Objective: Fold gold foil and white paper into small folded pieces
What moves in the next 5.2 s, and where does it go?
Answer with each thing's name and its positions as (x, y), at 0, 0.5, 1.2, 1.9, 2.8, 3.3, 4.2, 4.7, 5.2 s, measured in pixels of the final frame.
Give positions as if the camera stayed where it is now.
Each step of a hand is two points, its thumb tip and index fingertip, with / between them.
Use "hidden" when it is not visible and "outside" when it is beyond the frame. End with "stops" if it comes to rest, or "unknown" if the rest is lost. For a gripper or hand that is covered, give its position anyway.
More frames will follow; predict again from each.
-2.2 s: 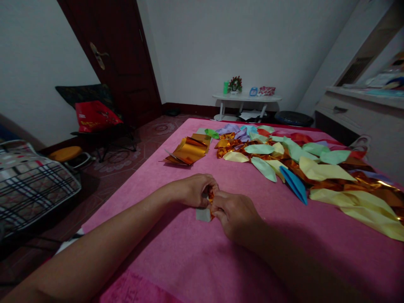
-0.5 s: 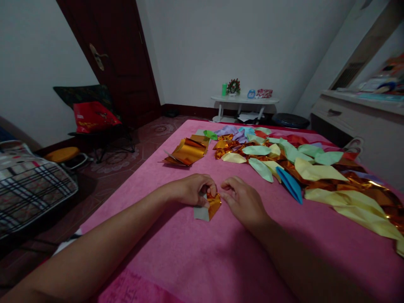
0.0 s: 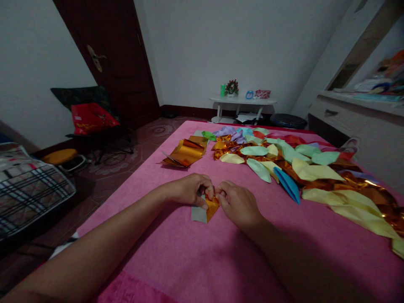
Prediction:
gold foil paper piece with white backing: (205, 209) (205, 209) (229, 164) (222, 174) (222, 177) (221, 179) (217, 177) stops
left hand: (207, 209)/(212, 200) (208, 210)/(211, 203) (229, 192)/(224, 199) (219, 176)/(216, 182) (216, 173)/(217, 173) (218, 173)/(215, 185) (212, 172)/(215, 179) (212, 173)/(214, 181) (212, 173)/(212, 182)
right hand: (221, 194)/(218, 195) (220, 196)/(219, 200) (246, 169)/(246, 175) (226, 178)/(227, 180) (219, 185)/(221, 193) (217, 186)/(219, 195) (221, 184)/(221, 169) (220, 190)/(223, 166) (220, 189)/(222, 166)

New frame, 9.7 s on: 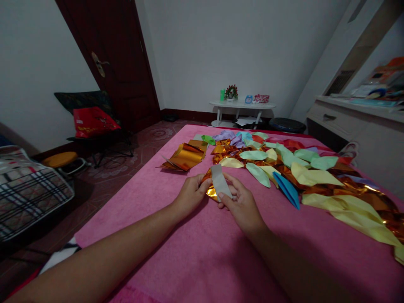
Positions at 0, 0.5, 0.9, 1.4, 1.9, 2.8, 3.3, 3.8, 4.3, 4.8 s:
right hand: (218, 192)/(221, 174) (218, 192)/(221, 174) (219, 192)/(221, 174) (219, 193)/(221, 174) (218, 192)/(221, 174) (219, 193)/(221, 174) (218, 192)/(220, 174) (219, 190)/(221, 173) (215, 191)/(223, 173) (213, 200)/(216, 184)

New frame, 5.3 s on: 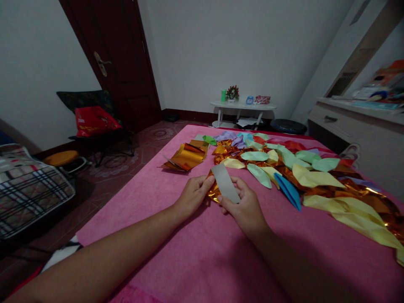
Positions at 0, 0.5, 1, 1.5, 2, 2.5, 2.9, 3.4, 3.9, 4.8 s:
gold foil paper piece with white backing: (223, 184) (223, 185) (226, 195) (223, 191) (227, 183) (214, 191) stops
left hand: (215, 177)/(216, 192) (220, 182)/(215, 191) (225, 189)/(219, 196) (215, 176)/(214, 194) (222, 184)/(219, 189) (213, 179)/(212, 184) (213, 182)/(210, 187) (205, 199)/(209, 202) (203, 203)/(207, 207) (211, 208)/(208, 208)
right hand: (218, 195)/(222, 180) (222, 188)/(224, 188) (223, 188)/(223, 186) (218, 193)/(220, 189) (227, 186)/(228, 182) (232, 184)/(231, 177) (219, 201)/(211, 203) (216, 204)/(209, 207) (216, 202)/(215, 207) (216, 203)/(216, 208)

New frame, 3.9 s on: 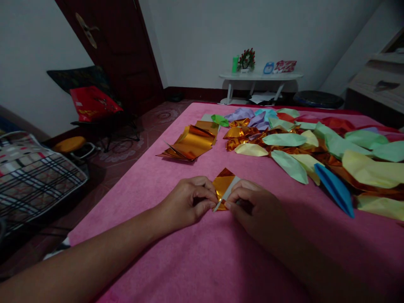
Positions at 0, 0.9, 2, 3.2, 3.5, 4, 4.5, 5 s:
gold foil paper piece with white backing: (225, 189) (225, 187) (225, 186) (239, 177) (246, 173) (253, 191) (246, 214) (236, 225)
left hand: (214, 203)/(220, 209) (225, 212)/(222, 210) (221, 207)/(223, 212) (239, 188)/(229, 181) (243, 186)/(238, 178) (243, 188)/(235, 182) (246, 193)/(228, 185) (237, 200)/(231, 193)
right hand: (232, 202)/(230, 209) (231, 202)/(231, 210) (231, 200)/(232, 208) (237, 190)/(239, 199) (242, 187)/(244, 197) (257, 180)/(266, 171) (244, 189)/(243, 198) (260, 194)/(250, 187)

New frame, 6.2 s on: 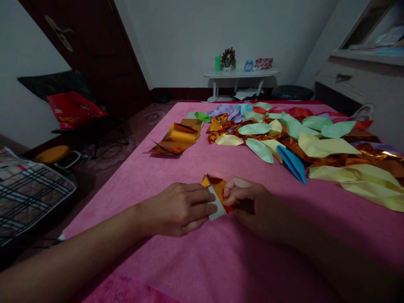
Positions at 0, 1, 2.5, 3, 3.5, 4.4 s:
gold foil paper piece with white backing: (216, 197) (218, 191) (216, 192) (213, 191) (213, 192) (235, 196)
left hand: (210, 219)/(219, 217) (220, 203)/(220, 207) (214, 195)/(215, 195) (200, 175)/(211, 175) (210, 183)/(217, 170) (221, 201)/(223, 202)
right hand: (237, 211)/(229, 215) (229, 207)/(229, 213) (231, 211)/(223, 212) (225, 211)/(223, 211) (227, 211)/(223, 211) (258, 196)/(248, 200)

